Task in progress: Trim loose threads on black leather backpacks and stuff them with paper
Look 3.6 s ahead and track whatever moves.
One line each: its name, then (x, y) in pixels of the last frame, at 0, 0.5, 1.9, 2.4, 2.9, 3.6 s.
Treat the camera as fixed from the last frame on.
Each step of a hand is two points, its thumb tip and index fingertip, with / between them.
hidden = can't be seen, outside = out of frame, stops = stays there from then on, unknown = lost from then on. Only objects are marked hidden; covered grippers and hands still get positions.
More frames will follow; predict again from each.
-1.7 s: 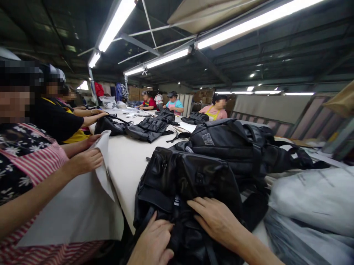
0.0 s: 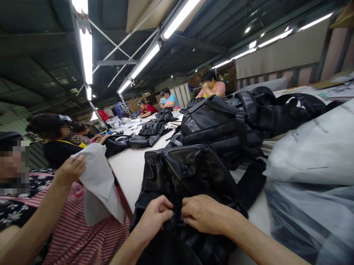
black leather backpack: (185, 199) (187, 200) (186, 192) (152, 170) (113, 145) (186, 149)
left hand: (172, 214)/(171, 210) (169, 214)/(170, 209) (149, 193)/(154, 189) unknown
right hand: (185, 219)/(187, 223) (190, 224)/(188, 229) (198, 169)/(200, 176) unknown

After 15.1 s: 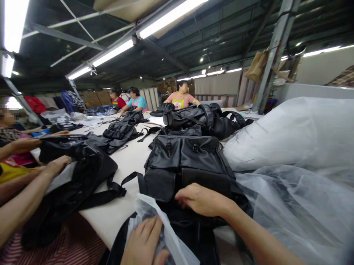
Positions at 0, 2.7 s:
black leather backpack: (188, 180) (192, 169)
right hand: (186, 201)/(176, 205) (190, 191)/(185, 193)

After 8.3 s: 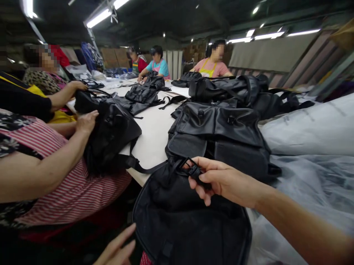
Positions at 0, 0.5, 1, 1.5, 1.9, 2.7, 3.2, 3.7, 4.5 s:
black leather backpack: (213, 155) (227, 149) (228, 149) (226, 150) (234, 150) (232, 153) (231, 154) (231, 150) (225, 143)
right hand: (198, 180)/(186, 169) (198, 168)/(191, 182) (203, 164)/(209, 176) (195, 179)/(197, 191) (196, 200)/(193, 209) (195, 212)/(197, 214) (201, 209)/(202, 212) (211, 183)/(200, 177) (211, 154)/(206, 158)

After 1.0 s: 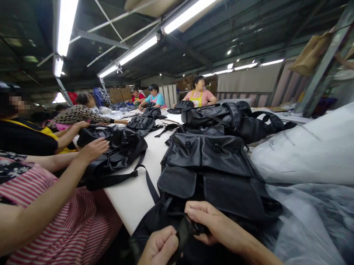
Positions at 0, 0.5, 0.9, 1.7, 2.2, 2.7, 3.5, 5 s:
black leather backpack: (210, 188) (211, 189) (213, 191) (214, 193) (215, 193) (214, 189) (208, 181) (207, 184)
left hand: (178, 234)/(177, 256) (176, 235)/(178, 215) outside outside (181, 258)/(179, 252) (186, 245)/(194, 252) (192, 209)/(196, 203) (179, 218)/(185, 204)
right hand: (184, 210)/(194, 224) (181, 228)/(182, 246) (173, 264)/outside outside outside (196, 234)/(183, 226) (188, 198)/(191, 200) (187, 212)/(188, 204)

